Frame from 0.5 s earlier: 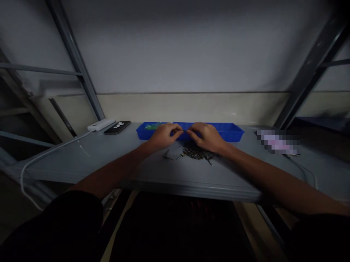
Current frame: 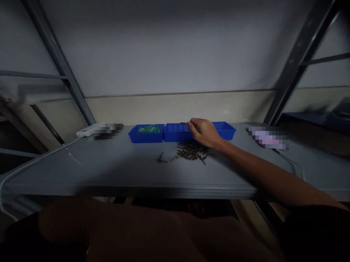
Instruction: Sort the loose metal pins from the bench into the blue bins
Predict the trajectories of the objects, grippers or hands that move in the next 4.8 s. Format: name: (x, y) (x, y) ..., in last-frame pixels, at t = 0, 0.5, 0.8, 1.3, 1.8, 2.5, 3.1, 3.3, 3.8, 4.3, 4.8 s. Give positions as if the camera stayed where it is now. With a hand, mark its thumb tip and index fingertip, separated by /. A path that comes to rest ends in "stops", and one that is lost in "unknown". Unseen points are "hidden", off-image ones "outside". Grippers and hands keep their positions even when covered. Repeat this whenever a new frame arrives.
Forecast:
dark metal pin: (185, 123) (185, 123) (183, 126) (181, 128) (182, 133) (181, 128) (198, 118) (209, 115) hidden hidden hidden
dark metal pin: (161, 156) (161, 156) (161, 156) (161, 156) (161, 156) (161, 156) (161, 156) (160, 155) (174, 141) (177, 136) (177, 134)
right hand: (188, 124)/(192, 131) (188, 124)/(191, 131) (186, 126)/(191, 134) (186, 125)/(188, 136) (183, 128)/(185, 139) (185, 128)/(188, 135) (200, 116)/(203, 122) (210, 112)/(212, 117) (180, 139)/(180, 138) (180, 135)/(180, 136) (181, 134)/(180, 135)

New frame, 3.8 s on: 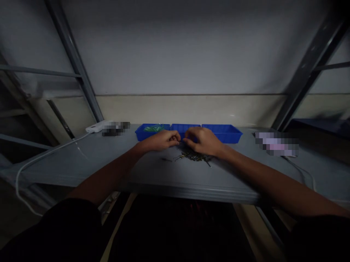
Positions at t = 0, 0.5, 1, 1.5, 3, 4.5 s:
dark metal pin: (180, 141) (183, 137) (183, 134) (184, 133) (214, 122) hidden
dark metal pin: (167, 160) (167, 160) (167, 160) (167, 160) (179, 143) (184, 136)
left hand: (178, 144)/(180, 142) (183, 139)/(182, 135) (182, 135)/(182, 138) (181, 133)/(180, 135) (179, 145)/(182, 142) (182, 137)/(180, 136)
right hand: (186, 140)/(186, 139) (186, 136)/(186, 137) (187, 135)/(186, 136) (188, 134)/(186, 133) (217, 120)/(217, 121) (188, 136)/(188, 139)

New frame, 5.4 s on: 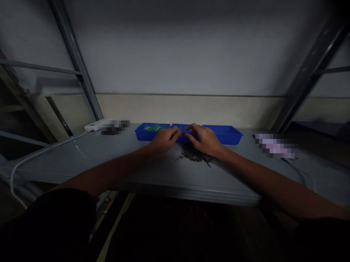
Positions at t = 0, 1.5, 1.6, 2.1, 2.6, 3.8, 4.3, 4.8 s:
dark metal pin: (183, 134) (216, 118) (217, 119) hidden hidden hidden hidden hidden
dark metal pin: (178, 159) (178, 159) (178, 159) (176, 151) (179, 142) (182, 137) (183, 136) (208, 122)
left hand: (181, 134)/(179, 138) (179, 149)/(180, 152) (179, 147)/(179, 150) (175, 153)/(175, 154) (176, 144)/(177, 146) (178, 137)/(178, 140) (181, 139)/(181, 140) (174, 156)/(176, 153)
right hand: (187, 135)/(186, 131) (220, 113)/(219, 115) (220, 113)/(219, 115) (218, 114)/(218, 115) (189, 139)/(188, 137) (188, 137)/(185, 137) (187, 134)/(188, 138) (211, 117)/(211, 120)

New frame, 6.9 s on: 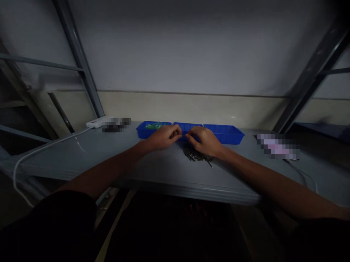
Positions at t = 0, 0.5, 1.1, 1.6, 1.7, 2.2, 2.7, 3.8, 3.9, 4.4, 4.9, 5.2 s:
dark metal pin: (184, 135) (185, 135) (184, 132) (185, 132) (185, 132) (212, 115) (222, 115) hidden hidden hidden hidden hidden
dark metal pin: hidden hidden hidden hidden hidden hidden (182, 144) (181, 141) (182, 141) (183, 139) stops
left hand: (181, 136)/(180, 137) (182, 137)/(181, 136) (182, 134)/(181, 135) (183, 135)/(182, 139) (184, 138)/(183, 141) (181, 148)/(182, 147) (180, 143)/(179, 144) (180, 139)/(180, 141) (179, 138)/(180, 141) (180, 136)/(181, 139) (183, 139)/(182, 136) (182, 138)/(181, 137)
right hand: (187, 136)/(187, 139) (188, 135)/(187, 137) (189, 134)/(188, 135) (189, 133)/(187, 134) (189, 132)/(189, 134) (216, 111)/(216, 114) (226, 109)/(225, 112) (207, 121)/(206, 121) (197, 130)/(196, 130) (191, 140)/(188, 139) stops

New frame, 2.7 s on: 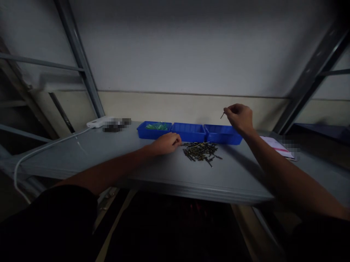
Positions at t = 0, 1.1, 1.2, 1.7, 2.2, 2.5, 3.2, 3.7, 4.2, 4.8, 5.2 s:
dark metal pin: (182, 144) (181, 141) (182, 141) (184, 139) (186, 138) (185, 137) (185, 136) (185, 136) (186, 134) (200, 124) (223, 117)
left hand: (180, 143)/(180, 144) (180, 139)/(181, 141) (180, 138)/(180, 141) (181, 136)/(182, 139) (183, 139)/(183, 136) (183, 138)/(181, 137) (183, 136)/(182, 138) (183, 137)/(181, 137) (183, 136)/(182, 135) (183, 142)/(184, 141) (181, 145)/(180, 147)
right hand: (226, 110)/(225, 113) (207, 121)/(206, 121) (198, 130)/(196, 130) (191, 140)/(189, 139) (192, 138)/(189, 139) (190, 138)/(189, 138) (190, 137)/(188, 137) (190, 138)/(188, 135) (190, 135)/(190, 137) (203, 123)/(202, 124) (225, 112)/(223, 114)

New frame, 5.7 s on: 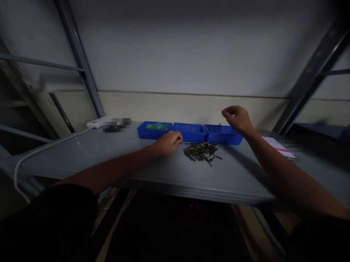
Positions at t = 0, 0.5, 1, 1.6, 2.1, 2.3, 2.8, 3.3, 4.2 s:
dark metal pin: (183, 142) (184, 139) (186, 136) (186, 135) (186, 133) (185, 133) (186, 134) (186, 133) (219, 118)
left hand: (181, 141)/(181, 142) (180, 137)/(181, 138) (183, 138)/(182, 136) (183, 136)/(183, 137) (183, 135)/(182, 136) (182, 133)/(182, 136) (183, 134)/(182, 137) (184, 135)/(183, 137) (183, 144)/(184, 145)
right hand: (224, 113)/(222, 116) (190, 140)/(187, 138) (191, 136)/(190, 137) (191, 137)/(189, 136) (190, 135)/(190, 135) (191, 135)/(189, 134) (190, 135)/(189, 133) (190, 133)/(190, 134) (220, 113)/(220, 116)

